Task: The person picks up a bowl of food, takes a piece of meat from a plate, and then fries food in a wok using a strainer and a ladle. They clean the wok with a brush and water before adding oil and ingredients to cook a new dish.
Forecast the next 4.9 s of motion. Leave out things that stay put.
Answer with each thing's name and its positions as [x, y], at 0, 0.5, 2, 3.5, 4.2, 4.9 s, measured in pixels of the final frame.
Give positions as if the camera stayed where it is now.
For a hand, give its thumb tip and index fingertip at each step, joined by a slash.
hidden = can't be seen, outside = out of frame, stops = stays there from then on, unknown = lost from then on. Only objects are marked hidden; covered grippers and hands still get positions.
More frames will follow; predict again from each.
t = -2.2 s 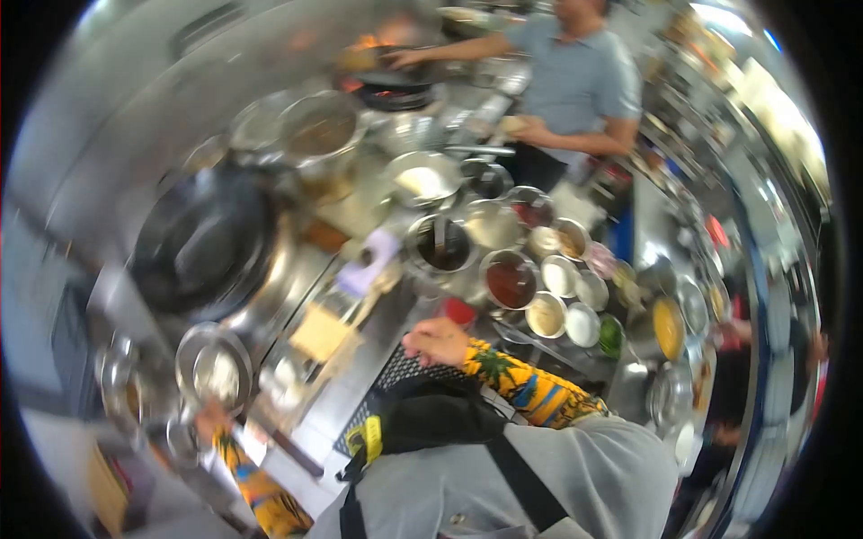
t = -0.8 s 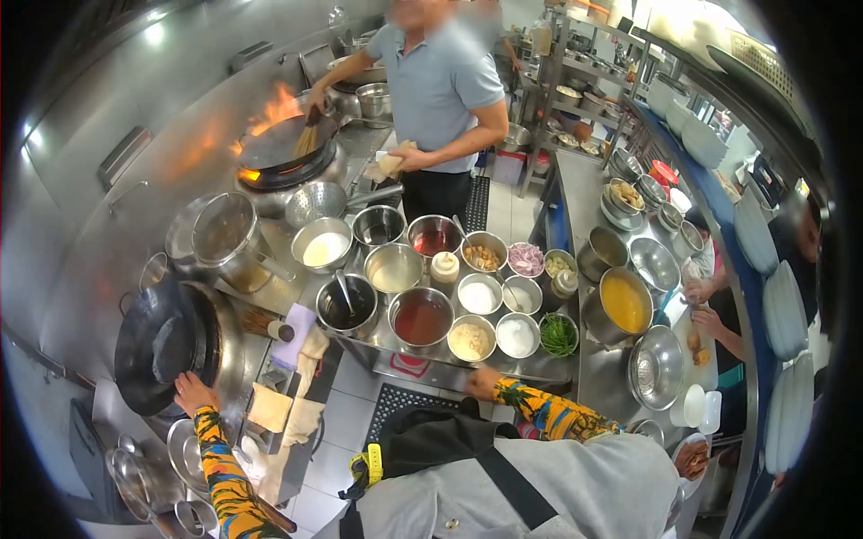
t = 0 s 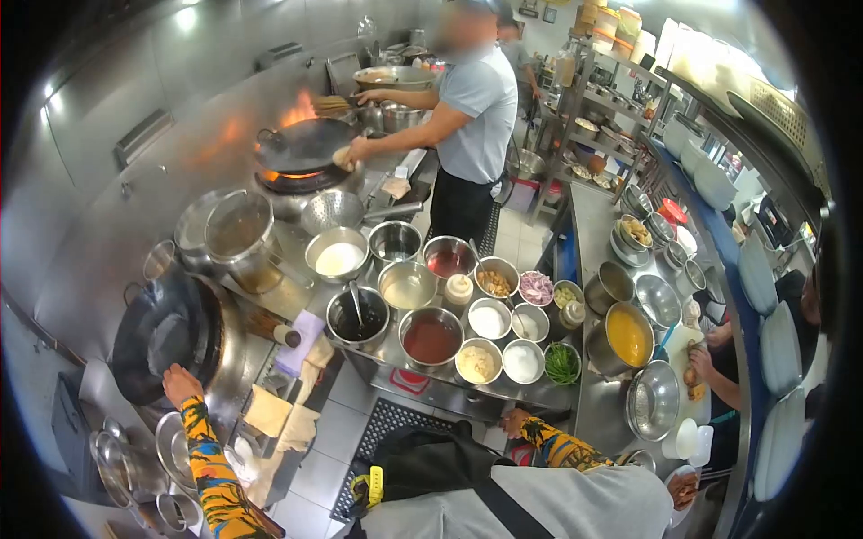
white cloth: [243, 458] [243, 458] [242, 455] [233, 446] [402, 443] [434, 439]
left hand: [183, 369]/[179, 370] [200, 379]/[184, 364] [247, 460]/[222, 450] [206, 445]/[224, 422] [399, 441]/[427, 431] [434, 442]/[465, 431]
right hand: [504, 418]/[499, 428] [504, 415]/[496, 425] [335, 398]/[340, 401] [368, 415]/[376, 416] [478, 467]/[478, 463] [497, 464]/[497, 456]

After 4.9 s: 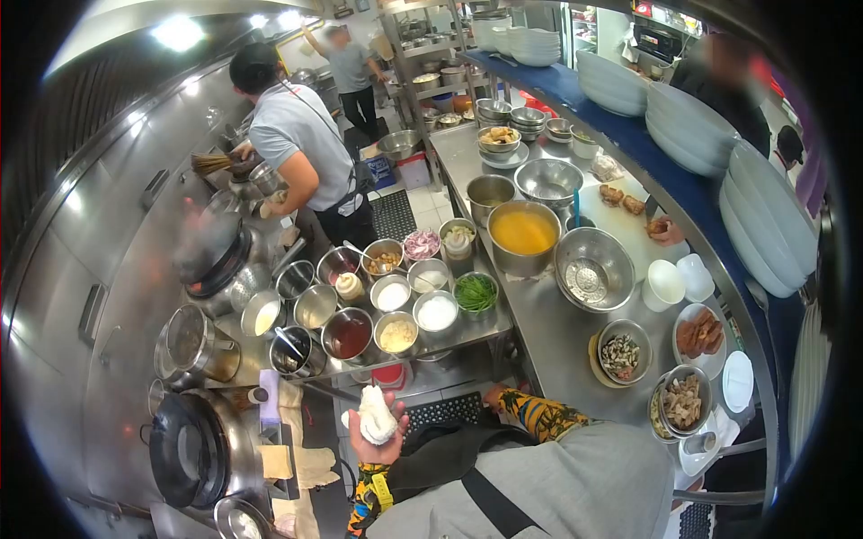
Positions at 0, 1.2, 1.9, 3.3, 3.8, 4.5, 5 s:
white cloth: [374, 414] [388, 420] [343, 445] outside outside [202, 488] [207, 463]
steel ladle with wooden handle: outside outside outside outside outside [154, 510] [182, 403]
left hand: [348, 412]/[374, 393] [370, 412]/[392, 406] [329, 445]/[348, 431] outside outside [199, 500]/[206, 495] [193, 458]/[201, 458]
right hand: [493, 411]/[489, 404] [494, 420]/[495, 415] [478, 416]/[477, 413] [328, 423]/[331, 419] [299, 501]/[302, 495] [184, 519]/[179, 517] [219, 420]/[205, 406]

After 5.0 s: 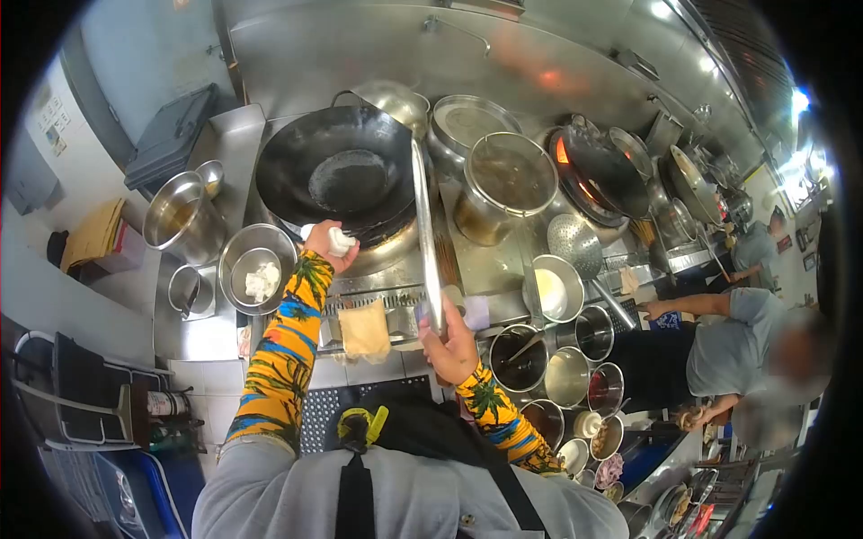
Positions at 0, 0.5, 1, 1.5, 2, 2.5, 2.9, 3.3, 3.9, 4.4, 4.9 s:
black wok: [343, 171] [347, 182] [342, 212] [335, 227] [334, 225] [336, 223] [337, 219] [339, 218] [303, 215] [323, 180] [354, 174]
white cloth: [336, 241] [321, 266] [290, 321] [280, 347] [278, 350] [279, 351] [279, 350] [283, 348] [250, 316] [217, 203] [263, 197]
steel ladle with wooden handle: [422, 209] [419, 232] [393, 243] [361, 249] [344, 245] [336, 239] [329, 231] [332, 228] [436, 231] [422, 229] [431, 230]
left hand: [335, 218]/[339, 228] [322, 251]/[326, 254] [291, 310]/[299, 310] [279, 337]/[287, 334] [276, 339]/[286, 337] [276, 340]/[287, 337] [276, 340]/[289, 336] [280, 339]/[293, 334] [269, 337]/[264, 318] [236, 228]/[231, 231] [267, 222]/[254, 204]
right hand: [421, 333]/[436, 291] [404, 330]/[424, 282] [371, 339]/[393, 292] [334, 356]/[357, 309] [313, 353]/[336, 308] [305, 351]/[328, 305] [299, 347]/[320, 300] [301, 344]/[324, 297] [421, 343]/[439, 299] [443, 313]/[450, 274] [432, 313]/[442, 276]

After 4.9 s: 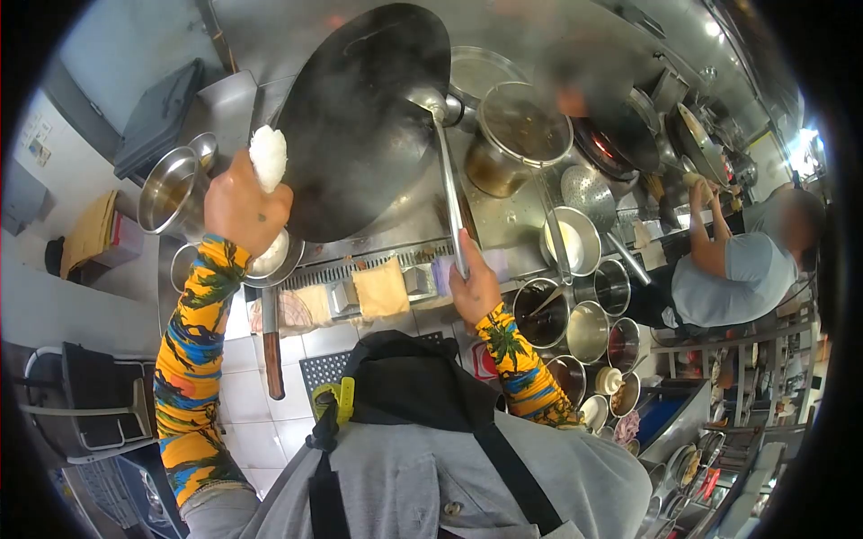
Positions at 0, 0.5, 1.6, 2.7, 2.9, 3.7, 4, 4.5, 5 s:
white cloth: [268, 155] [253, 167] [296, 294] [317, 308] [317, 308] [317, 308] [317, 308] [317, 308] hidden
steel ladle with wooden handle: [449, 182] [438, 175] [183, 181] [394, 186] [399, 217] stops
steel bowl of chopped mushrooms and meat: hidden hidden hidden hidden outside outside outside [586, 464] [635, 446]
small metal seasoning spoon: hidden hidden hidden hidden hidden hidden hidden [619, 432] [605, 472]
left hand: [275, 183]/[258, 165] [261, 187]/[246, 163] [308, 301]/[290, 283] [350, 202]/[345, 198] [351, 202]/[347, 193] [544, 495]/[554, 490] [515, 535]/[518, 530] [508, 398]/[503, 399] [564, 387]/[558, 386]
right hand: [458, 269]/[468, 229] [448, 269]/[455, 229] [195, 189]/[190, 186] [414, 261]/[425, 235] [476, 360]/[483, 349] outside outside [614, 435]/[619, 434] [614, 474]/[609, 479]

